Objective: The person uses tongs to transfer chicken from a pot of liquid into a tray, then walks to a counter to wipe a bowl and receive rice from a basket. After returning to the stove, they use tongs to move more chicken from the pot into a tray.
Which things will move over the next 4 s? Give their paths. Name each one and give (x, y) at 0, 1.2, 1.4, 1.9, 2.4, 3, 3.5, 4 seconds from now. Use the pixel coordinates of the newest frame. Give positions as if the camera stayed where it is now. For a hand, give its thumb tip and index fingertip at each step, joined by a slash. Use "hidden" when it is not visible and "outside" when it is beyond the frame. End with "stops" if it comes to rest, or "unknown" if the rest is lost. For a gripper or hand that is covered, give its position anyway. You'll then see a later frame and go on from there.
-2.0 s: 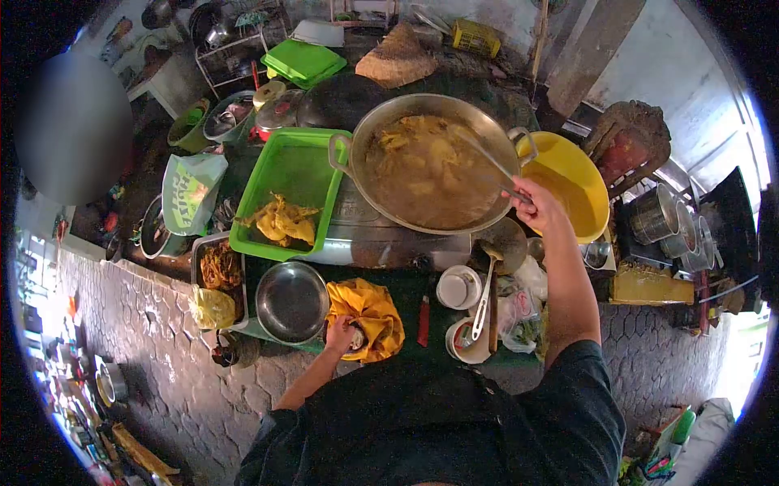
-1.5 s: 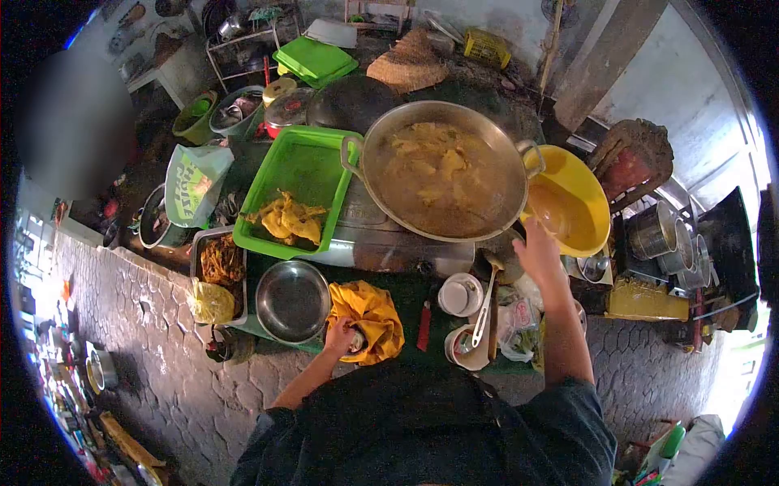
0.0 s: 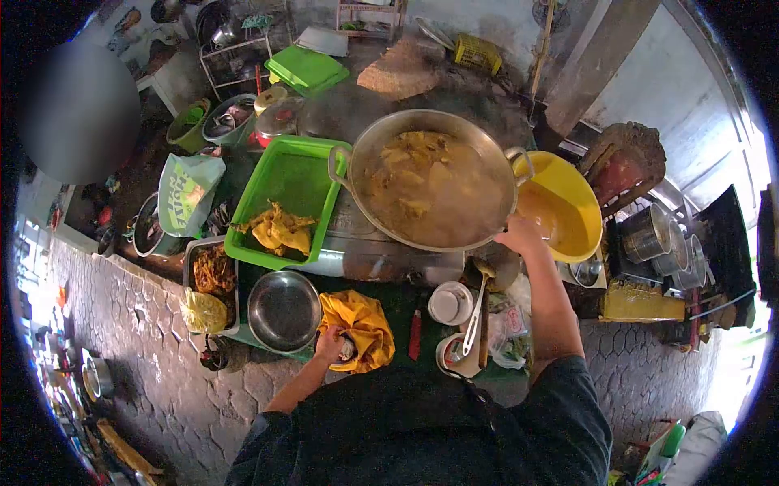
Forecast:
metal tongs: hidden (490, 222) (493, 222) (504, 210) (497, 189) (450, 218) (461, 230) (479, 206)
right hand: (496, 239)/(509, 224) (507, 241)/(518, 229) (509, 241)/(517, 231) (533, 244)/(542, 228) (519, 236)/(529, 236) (472, 250)/(485, 238) (477, 255)/(489, 241) (498, 247)/(508, 238)

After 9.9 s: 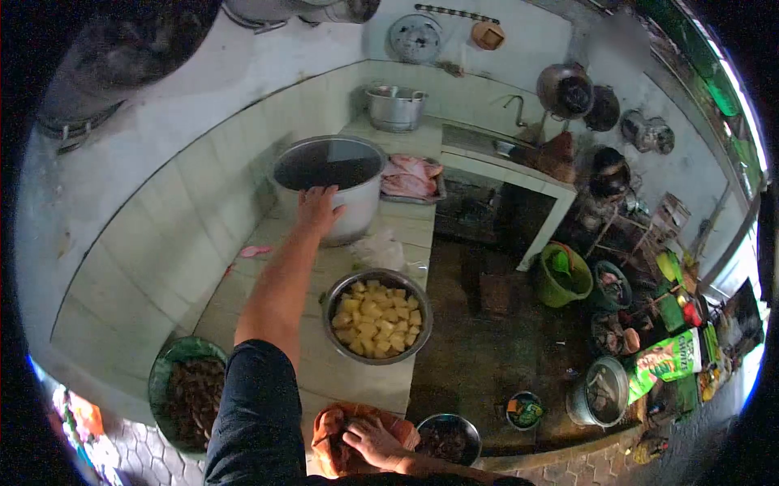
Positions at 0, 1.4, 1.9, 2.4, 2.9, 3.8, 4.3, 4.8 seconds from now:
large grey metal pot: (331, 182) (361, 116) (603, 226) (593, 460) outside outside hidden hidden
orange patterned cloth: (355, 437) (418, 452) outside hidden outside (608, 476) outside hidden
left hand: (341, 203)/(332, 185) (255, 169)/(277, 152) (581, 305)/(582, 281) (637, 445)/(629, 439) outside outside unknown
right hand: (356, 446)/(346, 435) (464, 447)/(461, 439) outside unknown

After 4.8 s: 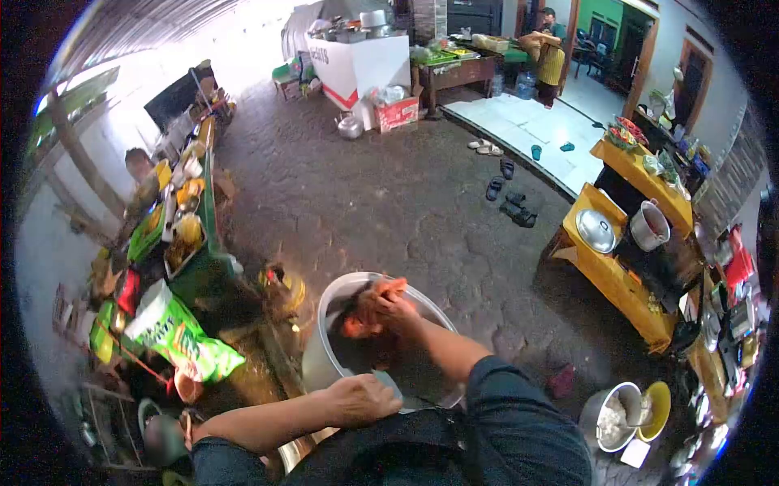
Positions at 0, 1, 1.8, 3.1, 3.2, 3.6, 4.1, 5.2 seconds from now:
large grey metal pot: (380, 343) (444, 125) (488, 89) (513, 63) (515, 62) (521, 54) (522, 44) (503, 31)
orange patterned cloth: (371, 309) (450, 140) (483, 111) (514, 72) (516, 70) (534, 66) (555, 63) (549, 75)
left hand: (383, 409)/(383, 404) (439, 124)/(437, 123) (482, 80)/(483, 80) (514, 59)/(513, 58) (514, 58)/(514, 57) (516, 49)/(517, 50) (523, 34)/(522, 33) (509, 20)/(507, 21)
right hand: (392, 324)/(376, 307) (453, 138)/(451, 147) (487, 109)/(485, 112) (508, 71)/(508, 71) (514, 71)/(514, 71) (525, 60)/(524, 63) (558, 61)/(556, 65) (552, 74)/(552, 76)

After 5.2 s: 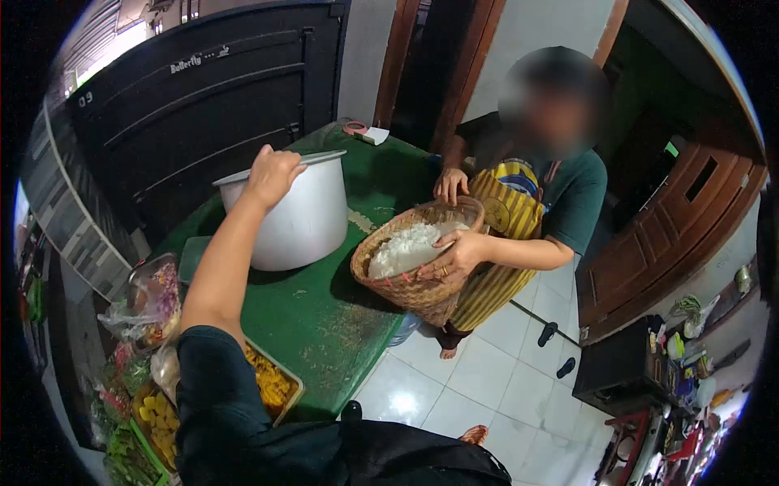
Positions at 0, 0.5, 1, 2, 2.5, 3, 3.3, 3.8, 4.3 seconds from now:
large grey metal pot: (292, 213) (307, 192) (300, 208) stops
orange patterned cloth: (475, 435) (452, 417) (446, 413) (444, 431) outside outside outside outside outside
plastic bag of white slices: (180, 379) (180, 379) (180, 379) (180, 379) (180, 379) (180, 379) (180, 379) (166, 370) (189, 373)
left hand: (304, 168)/(293, 172) (322, 230)/(319, 226) (307, 262)/(308, 244) (338, 480)/(329, 472) outside outside outside outside outside
right hand: (487, 435)/(486, 435) (483, 428)/(484, 428) (487, 430)/(489, 427) (447, 442)/(446, 432) outside (229, 436)/(214, 418) (225, 430)/(214, 413) (156, 388)/(156, 367) (150, 372)/(157, 363)

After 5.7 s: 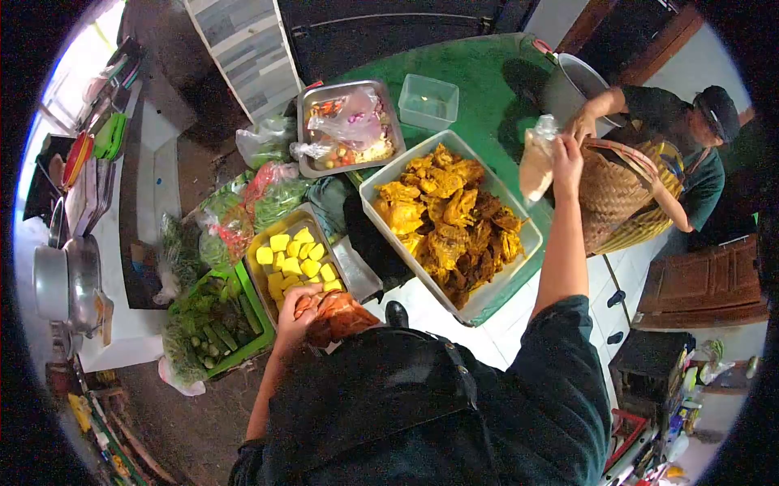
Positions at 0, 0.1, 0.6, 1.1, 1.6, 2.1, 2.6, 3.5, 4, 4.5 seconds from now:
orange patterned cloth: (338, 317) (342, 311) (331, 231) (336, 155) (350, 270) (362, 267) (442, 176) (558, 276) (564, 258) (586, 213)
clear plastic tub of yellow chicken: (450, 226) (450, 226) (450, 226) (450, 220) (448, 251) (442, 250) (470, 245) (460, 244) stops
plastic bag of white slices: (537, 160) (520, 151) (478, 151) stops
conical woven rice basket: (612, 191) (612, 191) (612, 191) (612, 191) (612, 191) (612, 191) (618, 208) (619, 207) (619, 197) (633, 134)
left hand: (314, 308)/(315, 291) (320, 301)/(323, 285) (356, 192)/(346, 190) (406, 163)/(397, 161) (388, 226)/(379, 225) (386, 217)/(375, 224) (472, 170)/(455, 173) (549, 263)/(558, 263) (549, 246)/(558, 242) (569, 188)/(574, 180)
right hand: (558, 139)/(555, 139) (537, 135)/(537, 133) (506, 168)/(508, 155) (512, 265)/(537, 250) (521, 251)/(531, 238) (606, 262)/(597, 259) (602, 242)/(594, 235) (605, 171)/(593, 171) (606, 171)/(591, 171) (645, 210)/(636, 195)

